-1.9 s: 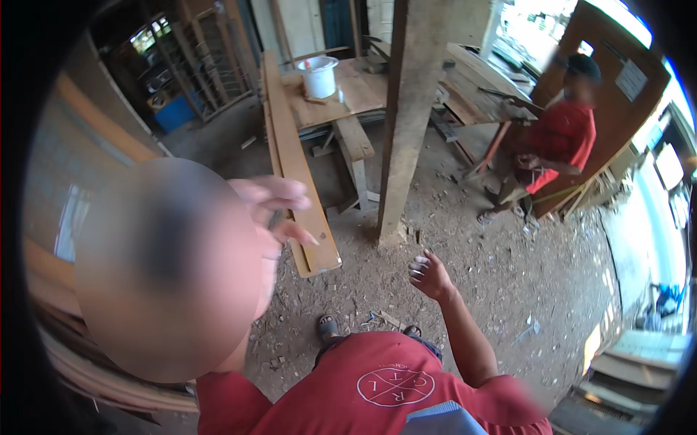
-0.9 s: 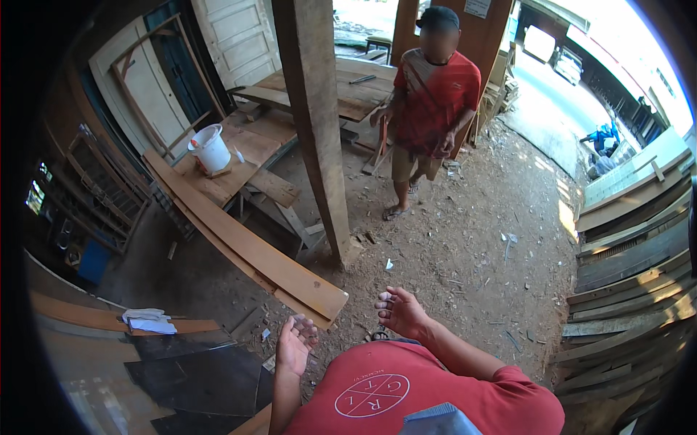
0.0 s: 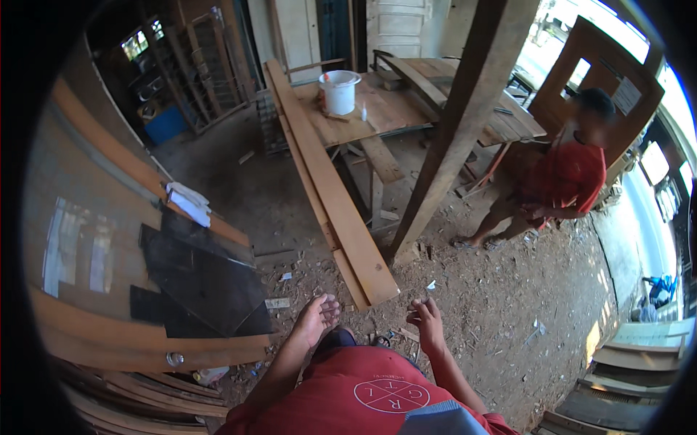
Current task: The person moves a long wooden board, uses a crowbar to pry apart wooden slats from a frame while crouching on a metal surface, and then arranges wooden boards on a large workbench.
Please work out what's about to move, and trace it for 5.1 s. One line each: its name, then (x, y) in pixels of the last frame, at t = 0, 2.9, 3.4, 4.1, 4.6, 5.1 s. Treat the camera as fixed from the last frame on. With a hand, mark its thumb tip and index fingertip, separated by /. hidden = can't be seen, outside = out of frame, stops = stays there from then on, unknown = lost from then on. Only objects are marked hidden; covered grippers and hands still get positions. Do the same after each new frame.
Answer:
long light-brown wooden boards (stacked together): (327, 183) (408, 288) (98, 186) (84, 271) (87, 281) (100, 300)
left hand: (323, 295)/(332, 298) (304, 337)/(317, 325) (160, 347)/(139, 317) (122, 321)/(120, 331) (120, 325)/(120, 329) (113, 342)/(119, 338)

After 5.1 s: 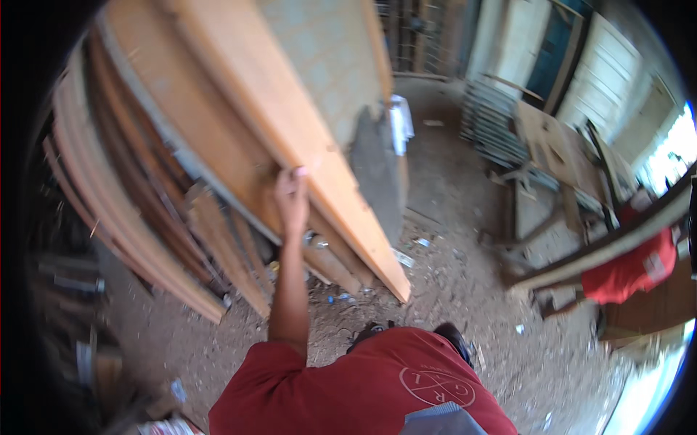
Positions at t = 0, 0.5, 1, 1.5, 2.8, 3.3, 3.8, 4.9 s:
long light-brown wooden boards (stacked together): (289, 125) (262, 150) (464, 43) stops
left hand: (299, 170)/(302, 172) (349, 155)/(326, 140) (401, 249)/(397, 246) (404, 219)/(398, 224) (415, 125)/(412, 127) (432, 87)/(431, 90) (434, 97)/(431, 100) (446, 96)/(443, 98)
right hand: (457, 386)/(462, 383) (479, 344)/(478, 345) (517, 280)/(515, 283) (496, 201)/(492, 206) (492, 90)/(491, 93) (477, 109)/(477, 115) (457, 139)/(454, 144) (460, 134)/(458, 139)

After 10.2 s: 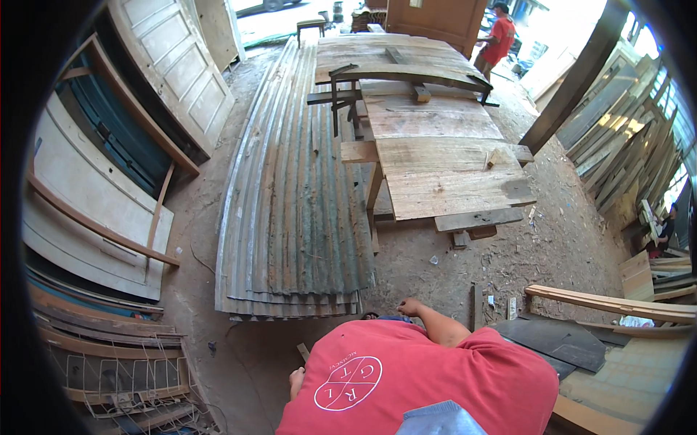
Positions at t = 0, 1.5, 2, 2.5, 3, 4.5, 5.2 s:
left hand: (303, 367)/(304, 371) (302, 364)/(303, 368) (301, 363)/(301, 367) (302, 366)/(303, 368) (300, 361)/(300, 364) (375, 186)/(376, 194) (371, 182)/(377, 188)
right hand: (394, 310)/(398, 310) (398, 311)/(402, 311) (397, 310)/(400, 310) (399, 310)/(402, 310) (399, 310)/(401, 310) (501, 199)/(511, 194) (498, 200)/(507, 194)

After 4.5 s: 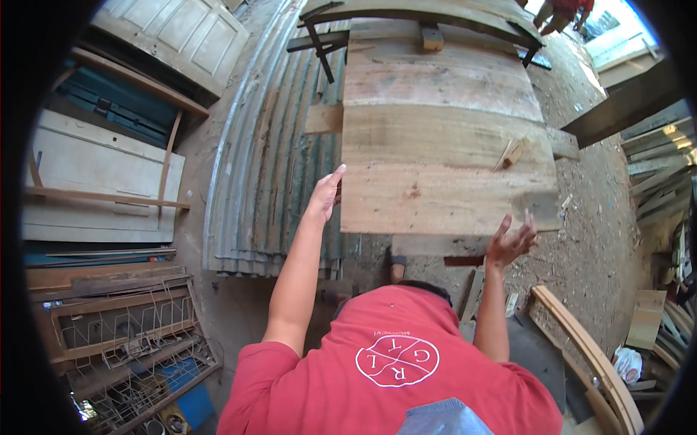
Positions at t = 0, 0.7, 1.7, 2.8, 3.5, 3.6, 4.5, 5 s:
left hand: (340, 170)/(347, 175) (343, 159)/(354, 163) (338, 154)/(344, 160) (340, 154)/(345, 162) (310, 236)/(320, 236) (304, 238)/(313, 236) (425, 163)/(410, 152) (430, 164)/(411, 155)
right hand: (509, 216)/(526, 212) (505, 215)/(521, 211) (501, 219)/(509, 213) (501, 219)/(506, 213) (508, 215)/(513, 211) (508, 217)/(514, 213) (535, 79)/(547, 62) (535, 61)/(533, 41)

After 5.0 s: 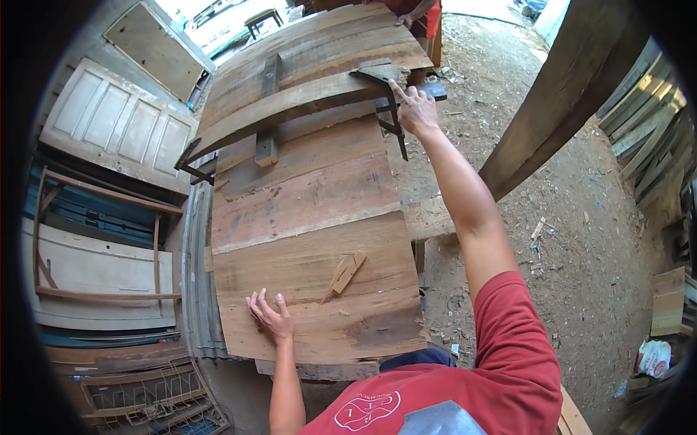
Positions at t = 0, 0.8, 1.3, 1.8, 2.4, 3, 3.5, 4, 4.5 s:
left hand: (279, 296)/(263, 291) (279, 293)/(264, 289) (274, 310)/(262, 301) (265, 403)/(264, 403) (319, 422)/(322, 422) (156, 296)/(156, 292) (172, 199)/(175, 192) (182, 176)/(182, 157) (189, 171)/(192, 154)
right hand: (404, 107)/(392, 80) (395, 150)/(397, 128) (307, 306)/(302, 281) (318, 296)/(321, 272) (323, 294)/(326, 274) (223, 249)/(228, 231) (228, 256)/(230, 237) (233, 263)/(235, 244) (226, 263)/(229, 245)

